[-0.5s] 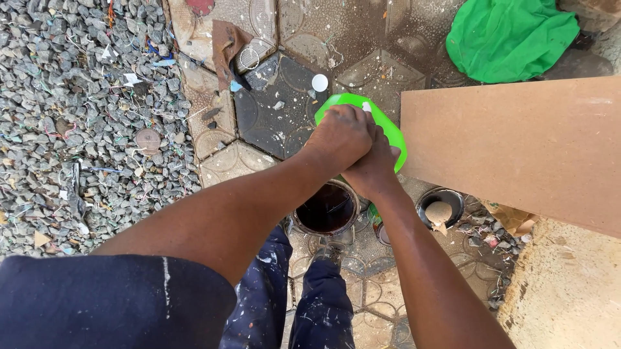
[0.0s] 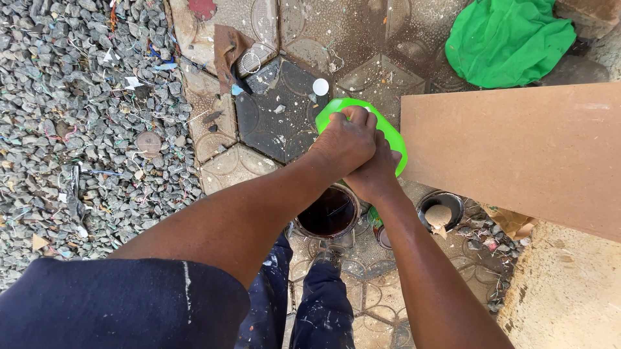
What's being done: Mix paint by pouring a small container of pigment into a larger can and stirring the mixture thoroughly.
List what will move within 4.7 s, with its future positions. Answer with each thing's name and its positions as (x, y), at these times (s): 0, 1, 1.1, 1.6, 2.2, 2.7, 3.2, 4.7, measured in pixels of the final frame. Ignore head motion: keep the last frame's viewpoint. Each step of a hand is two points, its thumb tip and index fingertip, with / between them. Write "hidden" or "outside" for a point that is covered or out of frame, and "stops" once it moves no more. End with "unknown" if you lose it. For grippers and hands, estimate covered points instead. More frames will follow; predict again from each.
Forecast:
left hand: (357, 138)/(355, 132) (345, 122)/(342, 115) (340, 121)/(340, 117) (336, 124)/(335, 121) (339, 124)/(336, 121) (340, 124)/(337, 120) (329, 124)/(330, 124) (349, 142)/(347, 136)
right hand: (332, 153)/(351, 130) (340, 149)/(370, 116) stops

